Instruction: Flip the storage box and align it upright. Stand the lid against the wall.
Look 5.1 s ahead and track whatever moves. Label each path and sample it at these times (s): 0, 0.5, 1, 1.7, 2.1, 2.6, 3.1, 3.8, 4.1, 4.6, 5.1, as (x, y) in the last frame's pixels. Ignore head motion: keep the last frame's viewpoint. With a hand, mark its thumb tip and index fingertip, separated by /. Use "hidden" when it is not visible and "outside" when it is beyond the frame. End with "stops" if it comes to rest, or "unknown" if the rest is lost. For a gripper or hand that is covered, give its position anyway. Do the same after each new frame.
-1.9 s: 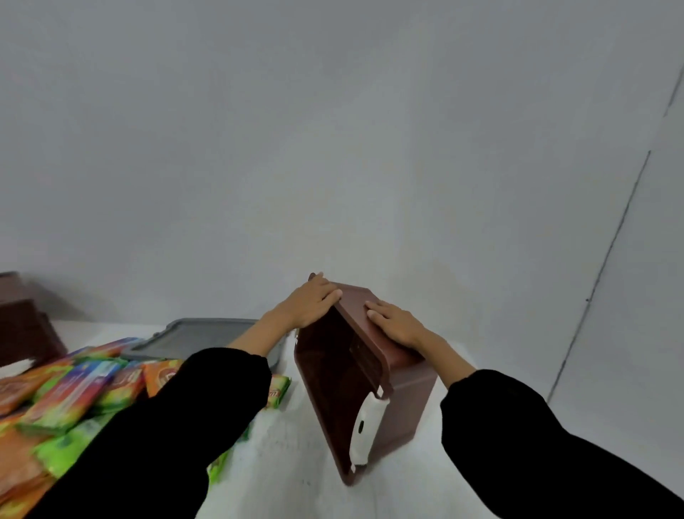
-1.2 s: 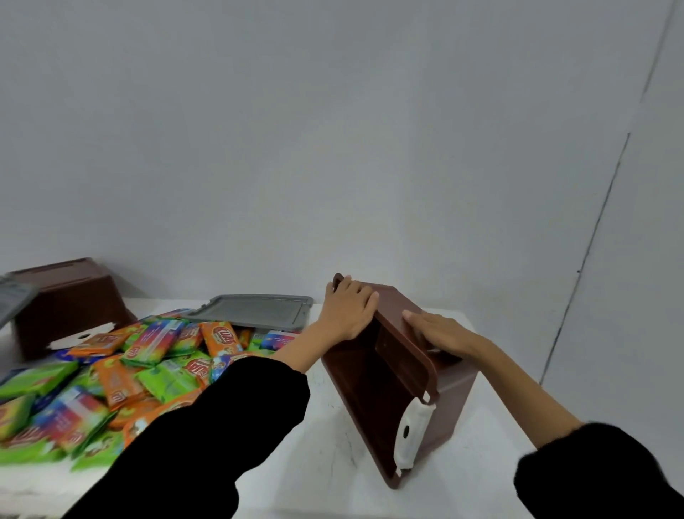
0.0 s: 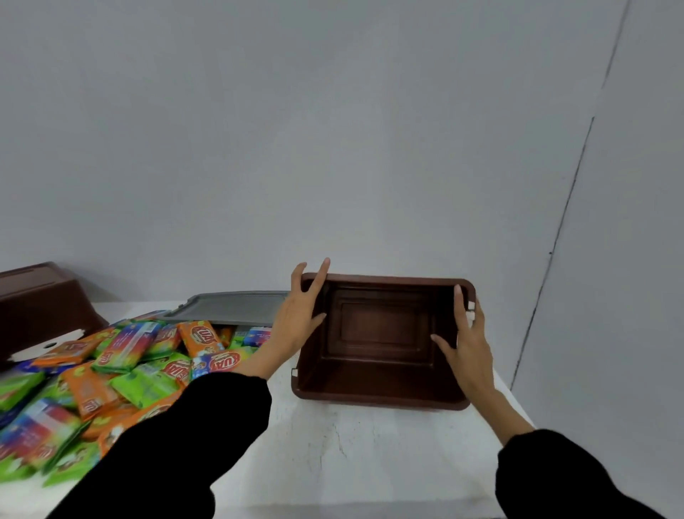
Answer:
brown storage box: (383, 340) (371, 344) (366, 348) (361, 345) (365, 347) (359, 398) stops
grey plastic lid: (233, 308) (233, 308) (233, 308) (233, 308) (233, 308) (233, 308) (234, 304) (248, 311) (250, 306) (281, 242) (367, 246)
left hand: (322, 313)/(323, 258) (321, 322)/(304, 287) (303, 310)/(290, 299) (316, 329)/(302, 296) (294, 296)/(287, 286) (217, 282)/(214, 283) (226, 326)/(226, 314) (213, 311)/(197, 304) (212, 308)/(185, 311) (274, 262)/(234, 231) (356, 263)/(340, 214)
right hand: (434, 335)/(458, 285) (425, 316)/(430, 285) (436, 304)/(446, 287) (413, 320)/(425, 293) (400, 292)/(408, 269) (295, 261)/(295, 249) (244, 297)/(242, 287) (266, 302)/(251, 290) (273, 285)/(255, 282) (299, 246)/(294, 222) (376, 256)/(389, 218)

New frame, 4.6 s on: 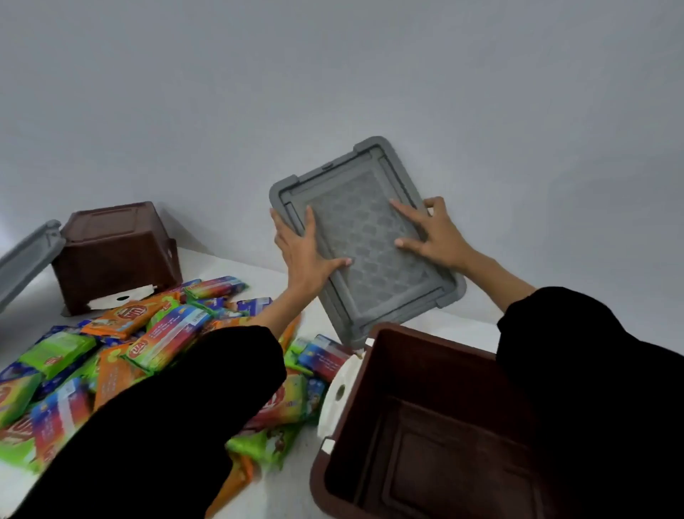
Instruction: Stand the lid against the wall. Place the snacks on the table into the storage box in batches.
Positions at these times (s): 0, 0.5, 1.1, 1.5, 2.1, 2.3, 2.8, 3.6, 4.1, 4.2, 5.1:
grey plastic lid: (366, 241) (521, 275) stops
rainbow snack packet: (61, 419) (61, 419) (61, 419) (61, 419) (61, 419) (61, 419) (61, 419) (68, 412) (177, 278) (251, 277) (440, 443)
orange snack packet: (239, 354) (239, 354) (239, 354) (239, 354) (239, 354) (239, 354) (239, 354) (227, 343) (311, 283) (357, 279) (525, 478)
left hand: (354, 258)/(307, 205) (483, 282)/(475, 198) (490, 281)/(474, 204) (489, 279)/(472, 202) (439, 238)/(424, 201) (337, 244)/(332, 224) (111, 400)/(60, 375) (97, 382)/(43, 391) (204, 289)/(177, 246) (275, 282)/(266, 234) (440, 460)/(476, 412)
right hand: (397, 239)/(396, 200) (524, 279)/(570, 217) (528, 281)/(567, 230) (528, 280)/(566, 229) (495, 241)/(515, 197) (407, 240)/(415, 195) (202, 345)/(206, 297) (221, 361)/(219, 309) (293, 290)/(283, 240) (340, 285)/(324, 232) (530, 485)/(479, 413)

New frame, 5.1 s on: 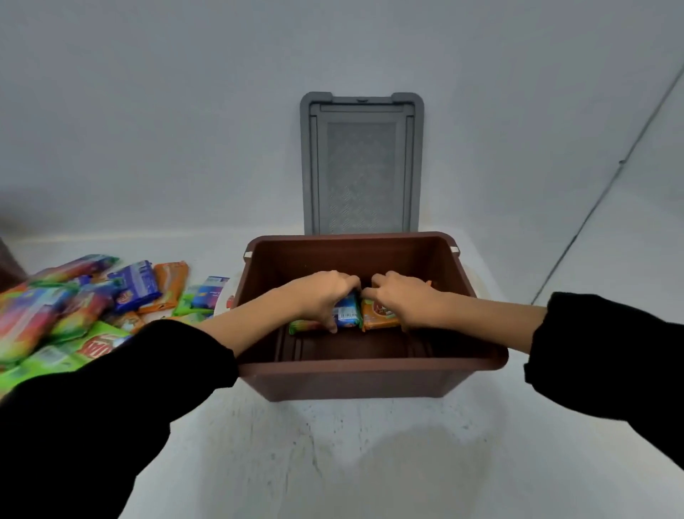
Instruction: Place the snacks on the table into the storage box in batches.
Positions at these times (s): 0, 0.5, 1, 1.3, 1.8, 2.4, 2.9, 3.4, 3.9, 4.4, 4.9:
rainbow snack packet: (329, 316) (324, 316) (315, 326) stops
orange snack packet: (59, 442) (59, 442) (59, 442) (59, 442) (63, 436) (149, 230) (320, 295) (318, 308) stops
rainbow snack packet: (169, 342) (169, 342) (169, 342) (169, 342) (170, 342) (293, 187) (403, 295) (386, 309) (392, 310) stops
green snack packet: (41, 366) (41, 366) (41, 366) (41, 366) (41, 366) (41, 366) (41, 366) (41, 366) (41, 366) (41, 366) (78, 390)
left hand: (336, 331)/(357, 288) (343, 325)/(352, 290) (148, 253)/(150, 242) (37, 428)/(39, 361) (64, 464)/(57, 402) (140, 260)/(152, 203) (314, 306)/(331, 275) (323, 320)/(331, 281) (314, 278)/(312, 258) (47, 379)/(67, 336) (57, 414)/(98, 352)
right hand: (398, 320)/(359, 287) (387, 314)/(361, 286) (197, 238)/(187, 231) (126, 360)/(80, 334) (149, 375)/(93, 359) (258, 214)/(213, 174) (388, 306)/(356, 286) (383, 322)/(351, 285) (348, 293)/(331, 264) (139, 330)/(104, 315) (164, 359)/(97, 364)

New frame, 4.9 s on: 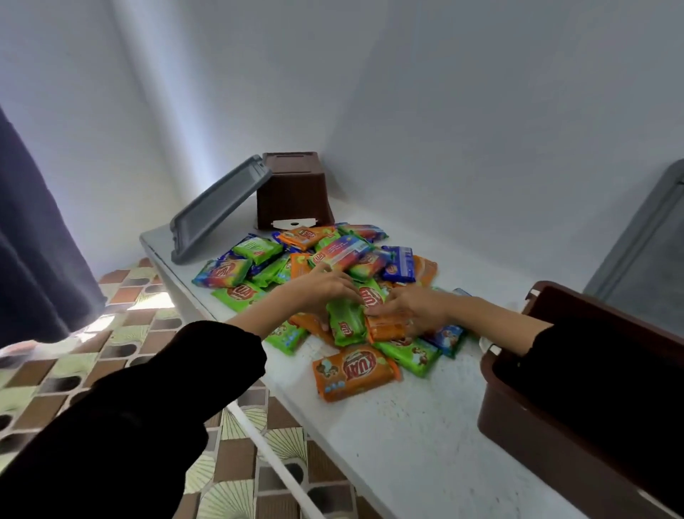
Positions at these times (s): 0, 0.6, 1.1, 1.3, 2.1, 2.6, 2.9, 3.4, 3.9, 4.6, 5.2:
green snack packet: (345, 318) (373, 269) (614, 345) (609, 382) (599, 393) (578, 389) stops
orange snack packet: (393, 323) (489, 267) outside outside outside outside stops
rainbow snack packet: (341, 253) (341, 253) (341, 253) (341, 253) (341, 253) (341, 253) (341, 253) (346, 251) (316, 250) (386, 208) (623, 362)
rainbow snack packet: (370, 263) (370, 263) (370, 263) (370, 263) (370, 263) (370, 263) (370, 263) (371, 266) (361, 269) (452, 230) outside
left hand: (330, 325)/(365, 299) (362, 293)/(384, 255) (598, 371)/(627, 324) (599, 403)/(625, 358) (588, 406)/(628, 368) (595, 278)/(585, 272) (402, 238)/(399, 221) (354, 273)/(344, 233) (325, 262)/(318, 232) (386, 232)/(388, 194) (605, 382)/(666, 357)
right hand: (403, 335)/(363, 308) (483, 285)/(451, 233) outside/(673, 355) outside/(665, 384) outside/(678, 389) (637, 344)/(624, 299) (477, 270)/(466, 239) (371, 285)/(373, 242) (364, 284)/(358, 252) (437, 247)/(440, 209) outside

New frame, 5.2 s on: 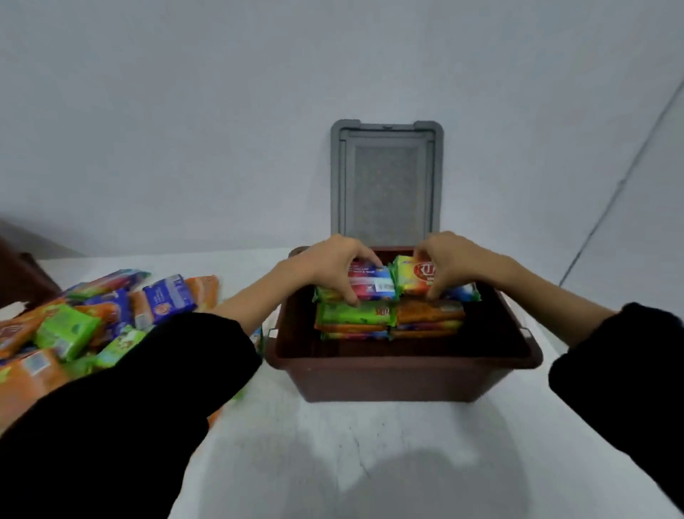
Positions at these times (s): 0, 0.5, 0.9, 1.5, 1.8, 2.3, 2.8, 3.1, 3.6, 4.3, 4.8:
rainbow snack packet: (359, 284) (362, 303) (353, 305) (353, 305) (353, 305) (353, 305) (353, 305) (353, 305) (353, 305) (353, 305) hidden
rainbow snack packet: (433, 278) (423, 298) (417, 304) (417, 304) (417, 304) (417, 304) (417, 304) (417, 304) (417, 304) (417, 304) hidden
orange snack packet: (30, 383) (30, 383) (30, 383) (30, 383) (14, 389) (10, 392) (48, 324) (218, 263) (362, 294) (358, 293) (361, 275)
green snack packet: (211, 381) (211, 381) (211, 381) (211, 381) (194, 383) (202, 392) (170, 332) (327, 256) (423, 288) (419, 288) (429, 289)
left hand: (358, 303)/(380, 264) (356, 317)/(380, 279) (312, 247)/(313, 228) (71, 412)/(35, 374) (86, 378)/(15, 365) (77, 390)/(25, 378) (86, 343)/(53, 275) (232, 295)/(249, 225) (352, 313)/(385, 274) (361, 314)/(381, 271) (192, 292)/(197, 275)
right hand: (423, 299)/(416, 260) (420, 314)/(405, 274) (337, 258)/(333, 238) (152, 386)/(147, 343) (172, 400)/(170, 364) (171, 418)/(171, 374) (142, 362)/(132, 300) (312, 278)/(296, 223) (422, 312)/(399, 267) (413, 313)/(394, 269) (225, 302)/(210, 264)

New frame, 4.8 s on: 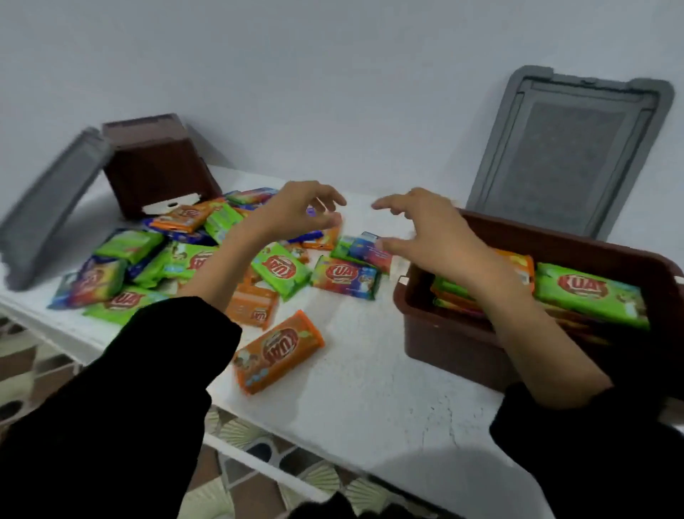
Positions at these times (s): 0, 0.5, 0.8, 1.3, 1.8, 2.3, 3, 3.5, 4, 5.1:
orange snack packet: (251, 305) (249, 304) (254, 303) (304, 209) (499, 278) (491, 333) (483, 338) (485, 338) (487, 328) hidden
orange snack packet: (278, 351) (277, 353) (282, 358) (369, 225) (601, 302) (580, 344) (551, 358) (556, 350) (576, 352) hidden
green snack packet: (280, 268) (280, 268) (280, 268) (280, 268) (280, 268) (280, 268) (280, 268) (280, 268) (280, 268) (279, 284)
left hand: (339, 220)/(345, 206) (242, 326)/(250, 282) (254, 323)/(272, 286) (315, 230)/(338, 176) (511, 303)/(537, 260) (497, 344)/(536, 311) (485, 329)/(515, 313) (478, 338)/(499, 317) (519, 303)/(523, 288) (279, 301)/(299, 256)
right hand: (373, 238)/(367, 198) (278, 377)/(239, 335) (281, 380)/(240, 341) (361, 264)/(347, 171) (582, 325)/(564, 252) (568, 367)/(551, 298) (559, 355)/(522, 324) (557, 355)/(514, 313) (520, 309)/(491, 283) (343, 298)/(305, 265)

